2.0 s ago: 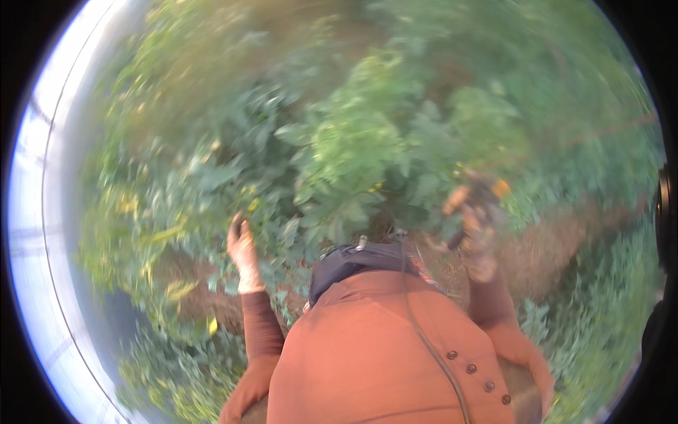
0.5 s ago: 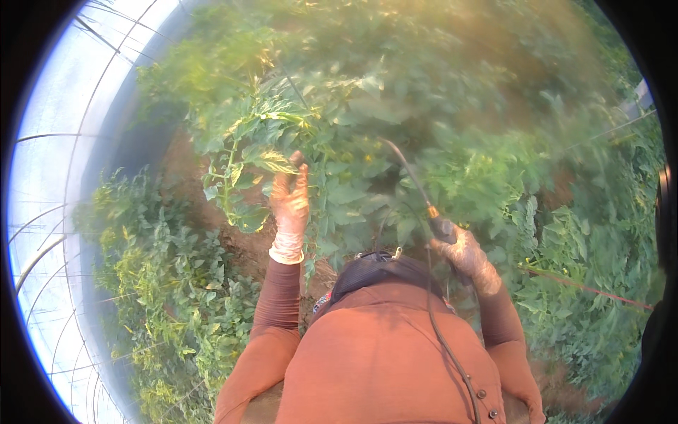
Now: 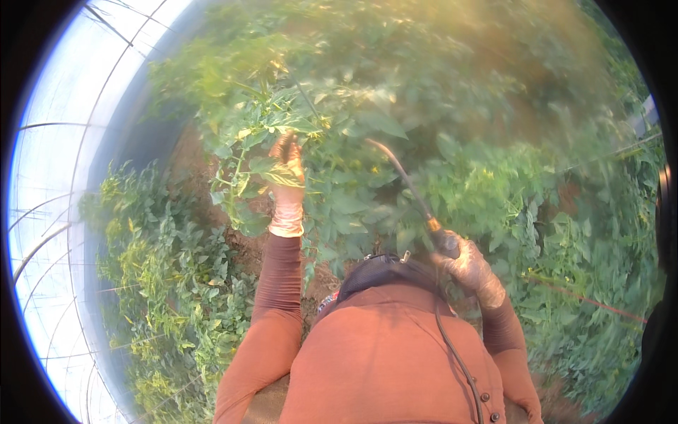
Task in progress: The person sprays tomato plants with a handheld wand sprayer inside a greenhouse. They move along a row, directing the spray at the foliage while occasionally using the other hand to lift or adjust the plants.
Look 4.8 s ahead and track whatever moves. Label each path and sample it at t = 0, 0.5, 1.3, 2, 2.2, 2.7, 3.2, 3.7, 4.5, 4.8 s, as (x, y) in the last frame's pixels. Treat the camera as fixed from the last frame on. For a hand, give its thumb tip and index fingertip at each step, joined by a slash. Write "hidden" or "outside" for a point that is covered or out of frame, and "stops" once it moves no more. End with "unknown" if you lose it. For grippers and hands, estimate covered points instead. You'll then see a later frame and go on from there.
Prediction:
spray wand with orange collar: (434, 226) (428, 213) (408, 226) (383, 258) (350, 249) (251, 189) (268, 145) (268, 145) (248, 135) (248, 142)
left hand: (295, 143)/(290, 132) (283, 146)/(278, 134) (291, 226)/(288, 213) (295, 269)/(296, 259) (277, 262)/(279, 254) (194, 251)/(193, 245) (185, 210)/(185, 204) (206, 150)/(208, 137) (223, 123)/(223, 102) (224, 121)/(224, 100)
right hand: (435, 257)/(435, 233) (429, 248)/(428, 225) (395, 259)/(404, 237) (379, 290)/(384, 268) (347, 282)/(353, 259) (249, 207)/(258, 208) (260, 161)/(271, 163) (255, 162)/(267, 161) (234, 148)/(250, 143) (234, 157)/(248, 156)

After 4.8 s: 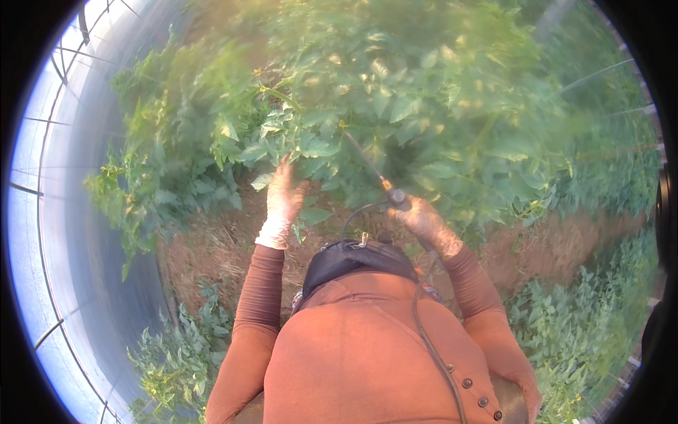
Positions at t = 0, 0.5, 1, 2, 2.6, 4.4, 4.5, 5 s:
spray wand with orange collar: (387, 185) (388, 180) (406, 188) (393, 196) (361, 177) (171, 196) (169, 195) (156, 187)
left hand: (306, 183)/(291, 153) (306, 183)/(295, 152) (308, 185)/(299, 160) (297, 177)/(293, 157) (305, 171)/(302, 153) (137, 257)/(130, 250) (134, 254)/(127, 248) (130, 225)/(123, 215)
right hand: (391, 212)/(392, 201) (389, 208)/(390, 192) (404, 219)/(404, 202) (399, 223)/(398, 205) (364, 191)/(373, 192) (177, 215)/(181, 201) (174, 214)/(177, 199) (155, 208)/(165, 191)

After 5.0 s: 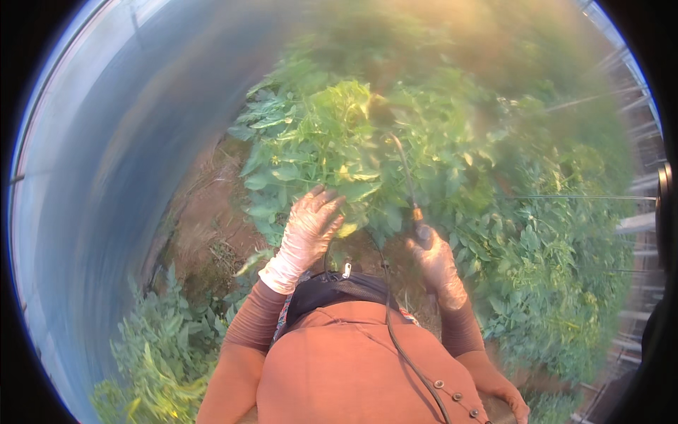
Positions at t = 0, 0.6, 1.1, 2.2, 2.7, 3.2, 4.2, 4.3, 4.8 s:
spray wand with orange collar: (417, 215) (412, 212) (376, 263) (358, 245) (383, 266) (384, 266) (393, 264) (394, 265) (397, 278)
left hand: (338, 219)/(344, 198) (321, 217)/(327, 200) (273, 166)/(267, 149) (260, 155)/(260, 143) (328, 150)/(324, 144) (323, 140)/(312, 147) (327, 155)/(327, 158) (334, 167)/(332, 165) (319, 174)/(320, 170)
right hand: (408, 243)/(418, 227) (400, 234)/(411, 230) (369, 302)/(376, 270) (350, 279)/(361, 256) (370, 298)/(378, 276) (374, 301)/(381, 277) (382, 296)/(387, 274) (382, 296)/(387, 275) (383, 309)/(388, 281)

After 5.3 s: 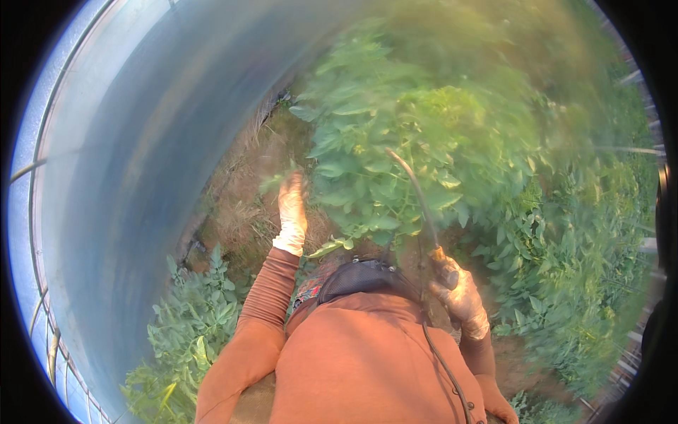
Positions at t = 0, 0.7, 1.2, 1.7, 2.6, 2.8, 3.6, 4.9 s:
spray wand with orange collar: (439, 254) (425, 234) (426, 235) (410, 239) (370, 153) (383, 122) (417, 111) (384, 99)
left hand: (294, 171)/(293, 168) (352, 146)/(356, 142) (372, 145)/(372, 139) (392, 103)/(392, 93) (385, 135)/(387, 128) (378, 147)/(378, 142) (349, 165)/(352, 162) (353, 160)/(355, 162)
right hand: (430, 285)/(436, 259) (417, 261)/(424, 246) (417, 260)/(427, 244) (390, 255)/(398, 257) (336, 156)/(349, 162) (353, 121)/(358, 133) (407, 102)/(404, 117) (368, 102)/(360, 117)

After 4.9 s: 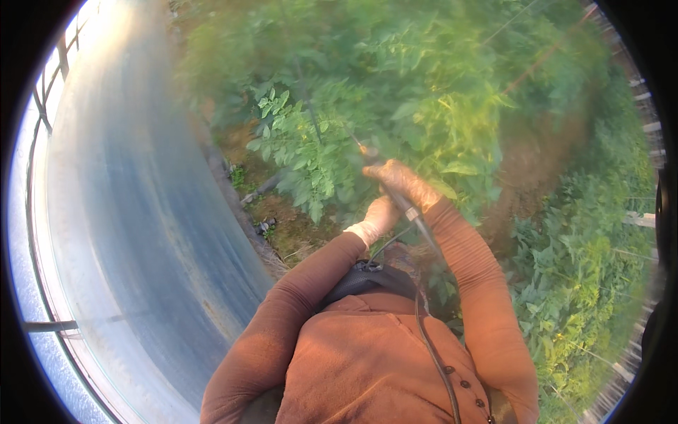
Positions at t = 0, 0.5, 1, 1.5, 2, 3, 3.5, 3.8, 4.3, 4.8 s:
spray wand with orange collar: (367, 152) (402, 202) (372, 178) (368, 236) (460, 279) (399, 334) (363, 391) (392, 386) (401, 381) (369, 391)
left hand: (403, 206)/(401, 204) (402, 203)/(398, 197) (400, 203)/(402, 199) (350, 174)/(348, 160) (427, 227)/(430, 223) (475, 290)/(487, 282) (447, 382)/(457, 393) (425, 380)/(432, 390) (443, 386)/(450, 394) (480, 413)/(487, 410)
right hand: (367, 170)/(373, 183) (394, 234)/(396, 216) (362, 207)/(372, 196) (397, 278)/(415, 236) (490, 303)/(515, 286) (435, 358)/(440, 358) (387, 415)/(388, 411) (400, 413)/(397, 409) (406, 408)/(401, 402) (389, 414)/(385, 410)

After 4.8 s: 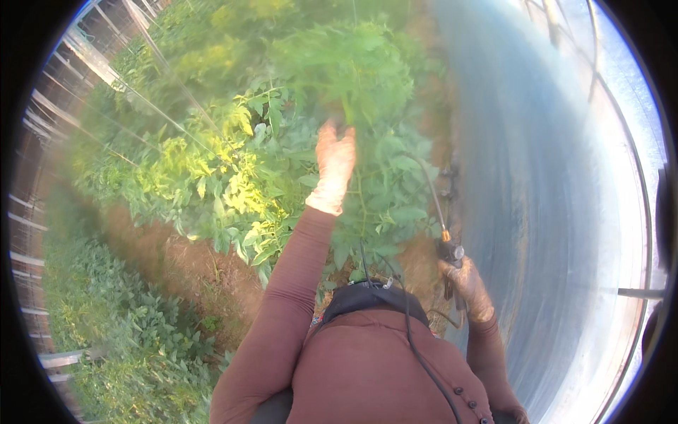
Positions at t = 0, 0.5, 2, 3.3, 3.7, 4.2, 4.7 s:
spray wand with orange collar: (445, 236) (447, 236) (285, 242) stops
tall leafy tomato plant: (353, 111) (356, 118) (357, 118) (351, 143) (355, 137) (357, 136) (372, 140)
left hand: (347, 126)/(338, 116) (331, 123)/(332, 119) (334, 147)/(334, 141) (346, 157)/(341, 154) (342, 156)/(339, 151) (354, 167)/(340, 157) (352, 164)/(343, 157)
right hand: (439, 263)/(440, 261) (429, 275)/(431, 253) (380, 148)/(379, 148) (366, 177)/(364, 171) (367, 148)/(366, 141) (368, 147)/(370, 141) (369, 162)/(369, 141)

